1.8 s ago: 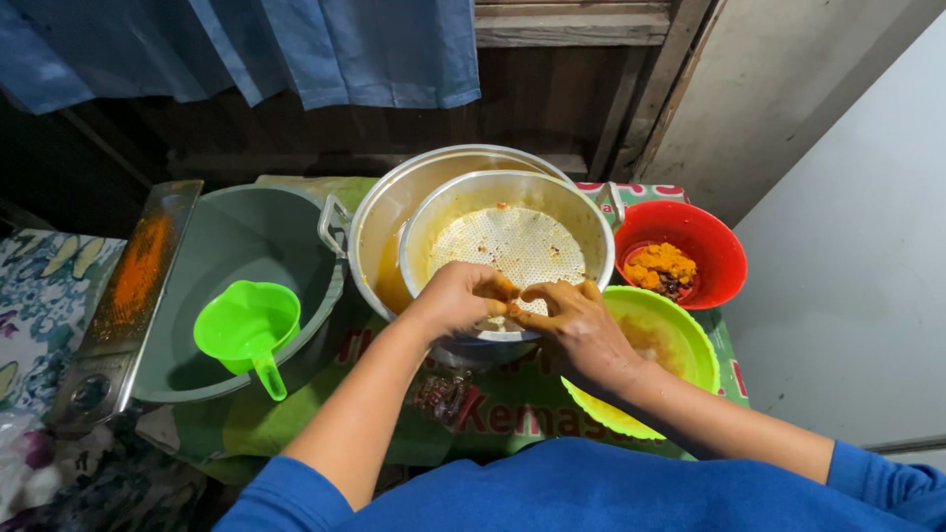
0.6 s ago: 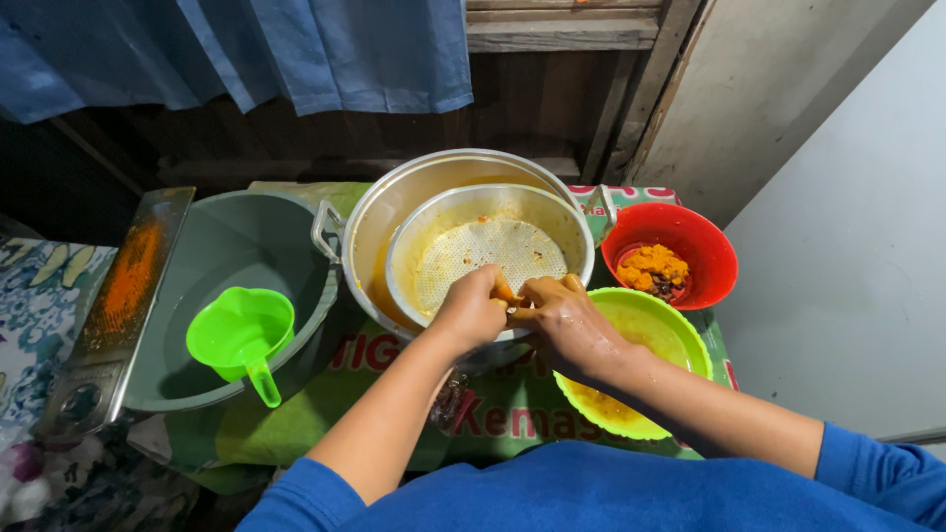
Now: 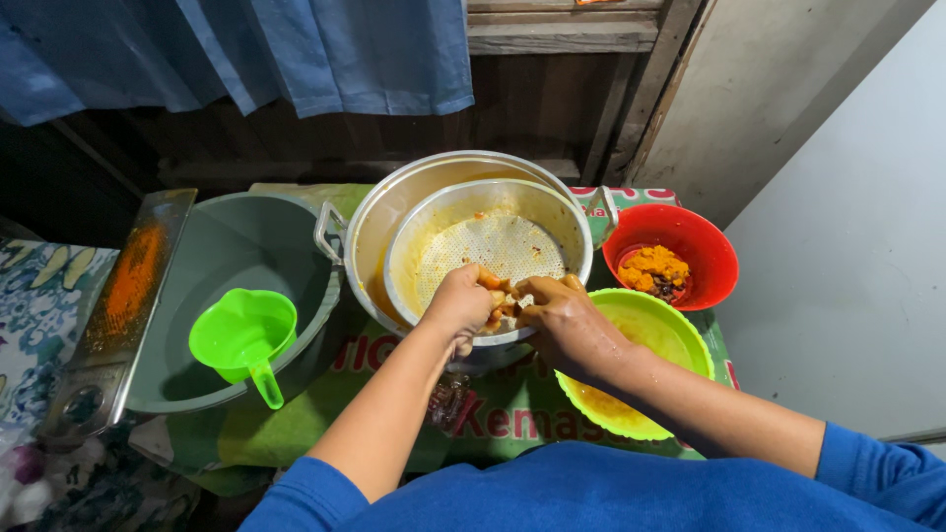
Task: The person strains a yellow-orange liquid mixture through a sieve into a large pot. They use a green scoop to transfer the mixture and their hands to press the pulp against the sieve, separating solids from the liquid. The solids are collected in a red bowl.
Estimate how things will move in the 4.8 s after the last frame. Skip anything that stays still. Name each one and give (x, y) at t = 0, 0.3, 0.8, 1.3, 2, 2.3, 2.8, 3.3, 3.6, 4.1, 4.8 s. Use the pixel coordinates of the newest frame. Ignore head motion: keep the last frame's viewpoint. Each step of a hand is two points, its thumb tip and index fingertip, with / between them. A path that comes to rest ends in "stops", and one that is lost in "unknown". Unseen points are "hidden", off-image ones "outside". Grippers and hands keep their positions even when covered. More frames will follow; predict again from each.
round metal sieve: (488, 262) (501, 267) (503, 263) (506, 265) (509, 257) (508, 255) (475, 252) (464, 258) (470, 260) (467, 259) (481, 262)
green plastic scoop with handle: (244, 335) (244, 335) (244, 335) (244, 335) (244, 335) (244, 335) (244, 335) (244, 335) (244, 335) (242, 322) (417, 233)
left hand: (500, 293)/(502, 284) (500, 290)/(501, 285) (511, 299)/(508, 291) (433, 299)/(391, 269) (435, 289)/(410, 265) (435, 290)/(408, 265) (410, 297)/(377, 274) (393, 292)/(360, 277) (304, 335)/(259, 326) (276, 354)/(266, 339) (408, 267)/(407, 251)
right hand: (533, 336)/(525, 331) (535, 331)/(523, 322) (532, 337)/(511, 311) (533, 338)/(517, 306) (701, 210)/(704, 199) (683, 191)/(680, 178) (548, 260)/(572, 252) (537, 279)/(544, 270) (544, 279)/(553, 270) (537, 280)/(546, 276) (543, 285)/(558, 270)

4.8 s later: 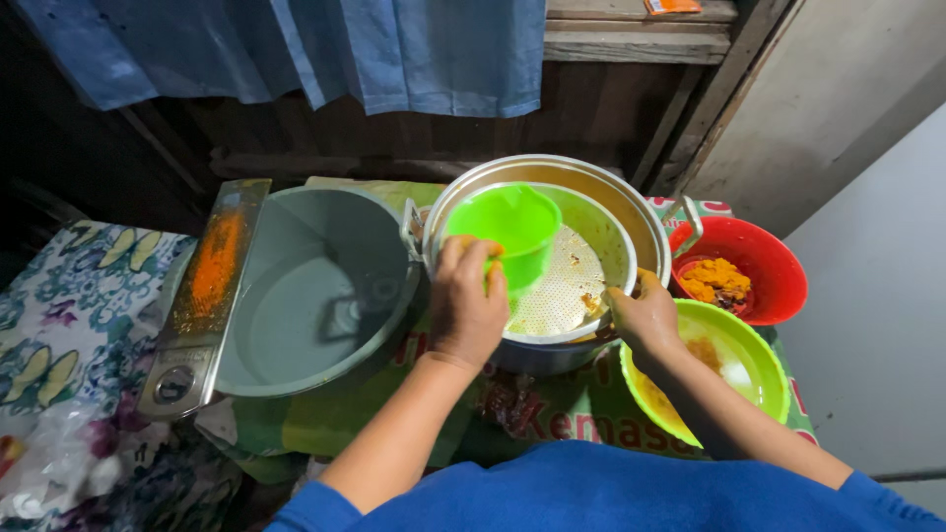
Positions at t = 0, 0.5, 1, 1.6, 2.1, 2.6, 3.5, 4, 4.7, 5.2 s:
round metal sieve: (544, 265) (563, 254) (554, 244) (569, 243) (557, 245) (556, 244) (556, 246) (560, 245) (549, 245) (547, 245)
green plastic scoop with handle: (506, 235) (546, 252) (566, 250) (595, 238) (738, 294) (699, 344) (687, 360) (730, 337) (702, 268) (684, 260)
left hand: (493, 268)/(494, 252) (501, 245)/(471, 227) (504, 292)/(491, 269) (530, 297)/(503, 273) (522, 297)/(496, 275) (520, 298)/(498, 276) (520, 301)/(495, 281) (525, 302)/(499, 278) (518, 299)/(497, 274) (519, 302)/(492, 273)
right hand: (609, 291)/(621, 277) (636, 285)/(643, 270) (676, 243)/(688, 240) (640, 263)/(657, 231) (783, 300)/(805, 290) (700, 386)/(711, 353) (730, 368)/(735, 349) (804, 349)/(802, 329) (776, 257)/(776, 230) (729, 242)/(729, 222)

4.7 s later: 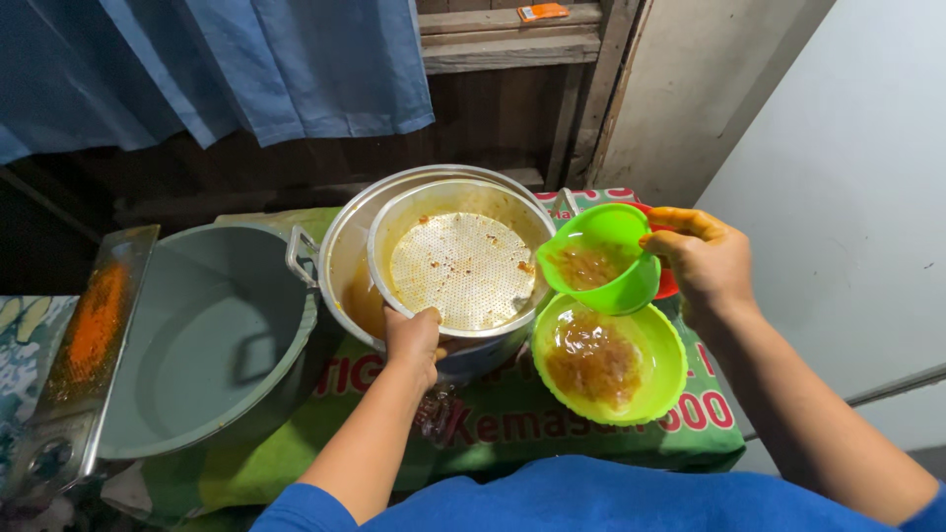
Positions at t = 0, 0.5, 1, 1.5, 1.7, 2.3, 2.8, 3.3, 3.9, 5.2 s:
green plastic scoop with handle: (602, 260) (582, 254) (544, 241) (522, 223) (556, 224) (623, 325) (616, 338) (601, 353) (628, 312) (546, 250)
right hand: (653, 241)/(651, 216) (606, 233)/(606, 214) (556, 235)/(556, 215) (530, 273)/(517, 266) (603, 216)/(597, 201) (630, 336)/(630, 318) (619, 378)/(617, 345) (625, 363)/(633, 342) (687, 306)/(689, 291) (558, 243)/(556, 229)

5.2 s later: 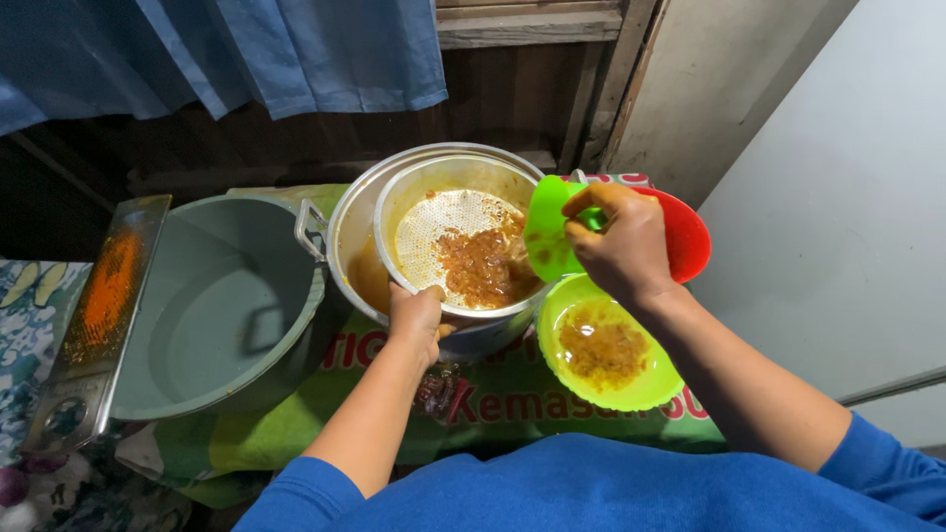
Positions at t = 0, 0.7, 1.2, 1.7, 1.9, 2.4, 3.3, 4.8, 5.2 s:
green plastic scoop with handle: (559, 229) (571, 223) (643, 302) (629, 318) (613, 338) (604, 348) (596, 205) (631, 268) (629, 318)
right hand: (573, 222)/(572, 207) (614, 221)/(611, 210) (643, 334)/(637, 321) (635, 372)/(625, 354) (628, 372)/(627, 367) (639, 351)/(644, 342) (645, 193)/(653, 179) (666, 258)/(668, 252) (631, 361)/(620, 354)

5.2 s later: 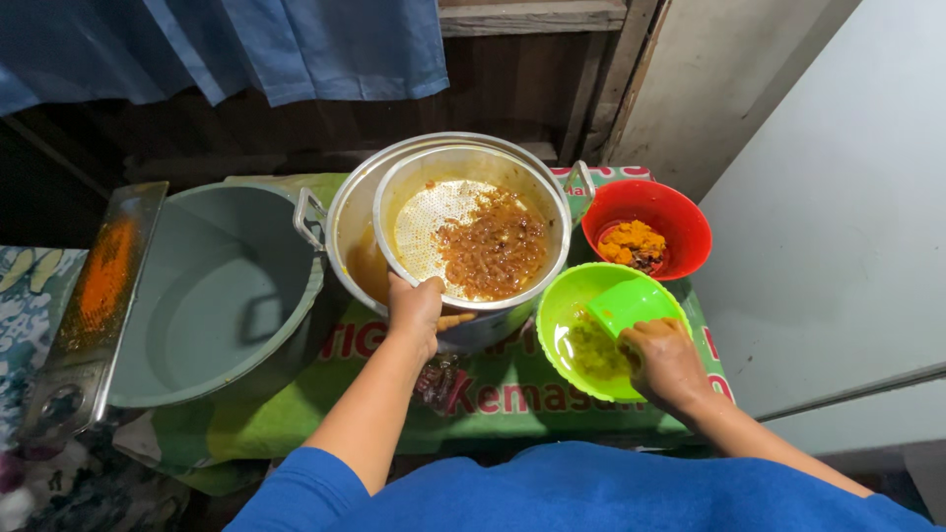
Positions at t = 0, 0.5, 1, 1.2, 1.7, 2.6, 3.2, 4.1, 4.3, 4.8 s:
green plastic scoop with handle: (631, 312) (601, 346) (603, 348) (610, 311) (525, 199) (520, 189) hidden (665, 226) (650, 228) (650, 228)
right hand: (632, 355)/(622, 348) (610, 371)/(610, 363) (649, 326)/(651, 318) (683, 284)/(682, 278) (619, 213)/(620, 206) (612, 198)/(611, 185) (635, 315)/(637, 303) (698, 257)/(709, 256) (661, 293)/(661, 280) (581, 364)/(574, 335)

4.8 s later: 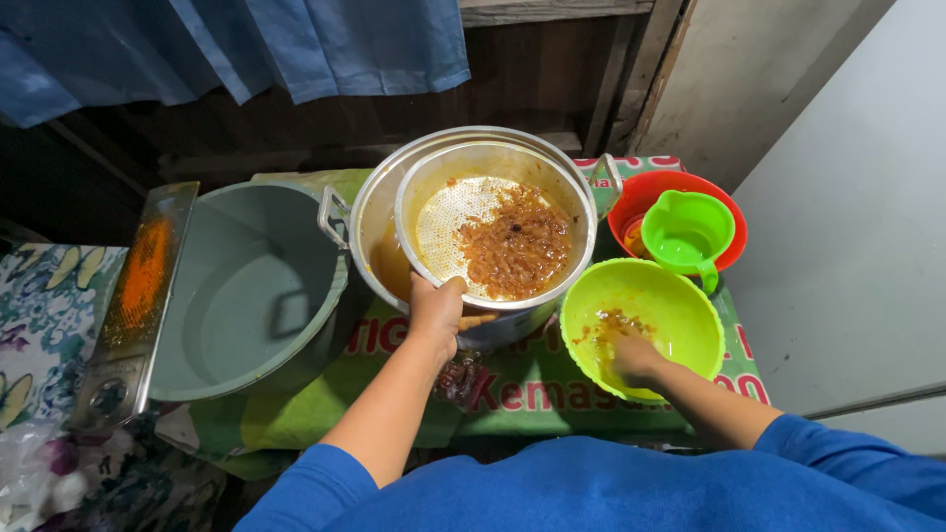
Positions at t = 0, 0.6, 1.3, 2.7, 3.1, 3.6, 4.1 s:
lime green plastic bowl: (641, 330) (640, 331) (684, 303) (539, 135) (499, 139) (500, 148) (502, 151)
left hand: (466, 282)/(441, 260) (465, 278)/(441, 254) (468, 275)/(446, 252) (469, 276)/(445, 251) (470, 283)/(433, 241) stops
right hand: (607, 360)/(600, 331) (685, 356)/(692, 366) (767, 319)/(753, 317) (633, 118)/(627, 57) (611, 146)/(590, 72) (611, 153)/(587, 82) (610, 155)/(586, 87)

